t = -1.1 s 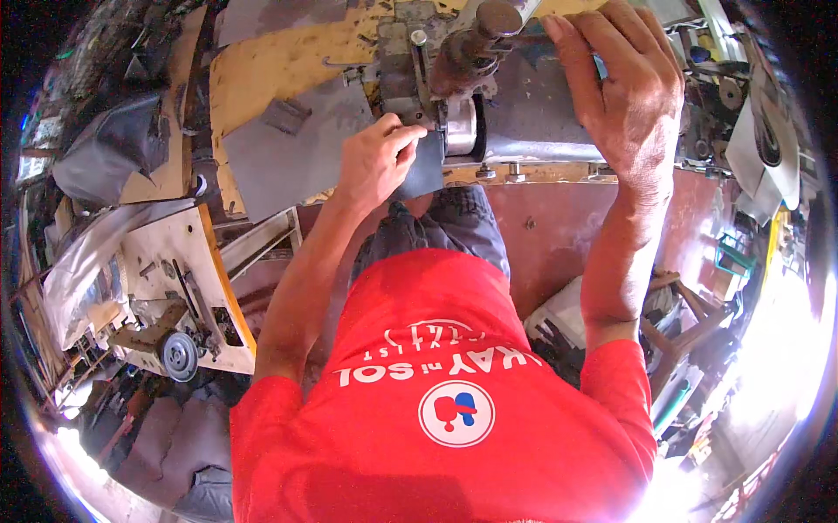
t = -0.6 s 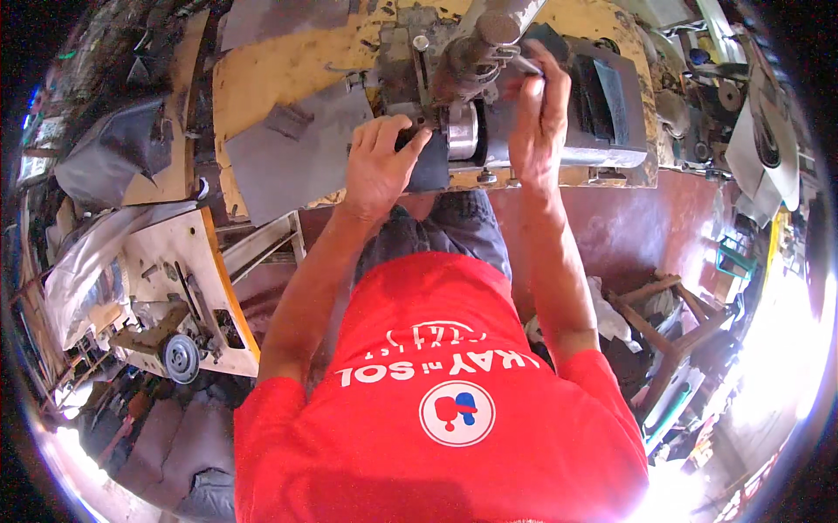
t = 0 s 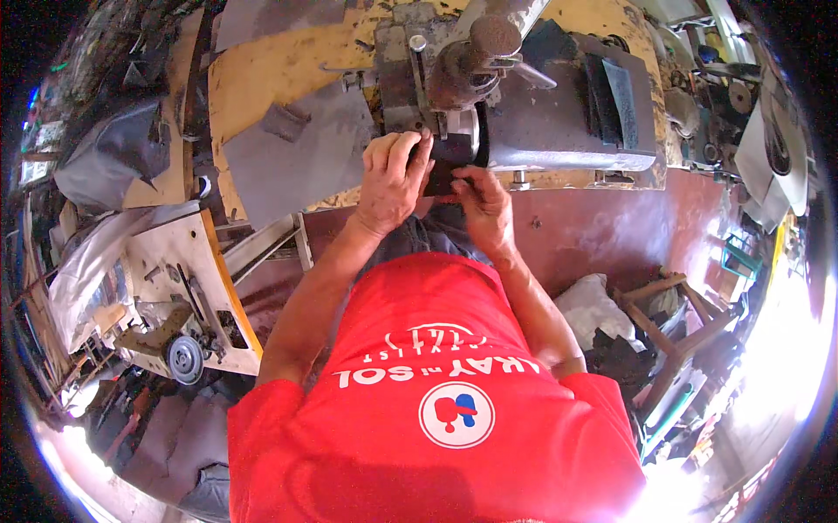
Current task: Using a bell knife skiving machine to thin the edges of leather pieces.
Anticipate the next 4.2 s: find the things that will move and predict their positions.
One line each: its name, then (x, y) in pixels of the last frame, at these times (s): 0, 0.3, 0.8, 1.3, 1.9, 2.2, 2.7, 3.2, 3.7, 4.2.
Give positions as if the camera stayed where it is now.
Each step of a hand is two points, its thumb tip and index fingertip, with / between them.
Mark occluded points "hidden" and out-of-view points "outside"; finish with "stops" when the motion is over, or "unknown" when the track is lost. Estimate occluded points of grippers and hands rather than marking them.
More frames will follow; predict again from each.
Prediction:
dark rectangular leather piece: (440, 167) (480, 161) (454, 190) (426, 171) (429, 168) (439, 181) (430, 181) (420, 182) (420, 171) (420, 167)
metal presser-foot lever: (536, 75) (536, 75) (536, 75) (537, 46) (535, 70) stops
left hand: (429, 165)/(431, 134) (430, 165)/(433, 134) (433, 208)/(450, 179) (428, 143)/(423, 135) (423, 158)/(430, 133) (425, 165)/(429, 134) (484, 240)/(514, 209) (422, 162)/(426, 147) (415, 143)/(416, 132) (422, 159)/(427, 134)
right hand: (456, 187)/(455, 174) (515, 187)/(515, 173) (464, 217)/(465, 198) (564, 40)/(573, 41) (478, 181)/(498, 159) (448, 185)/(459, 181) (500, 225)/(493, 210) (503, 134)/(511, 114) (616, 3)/outside (472, 183)/(486, 165)

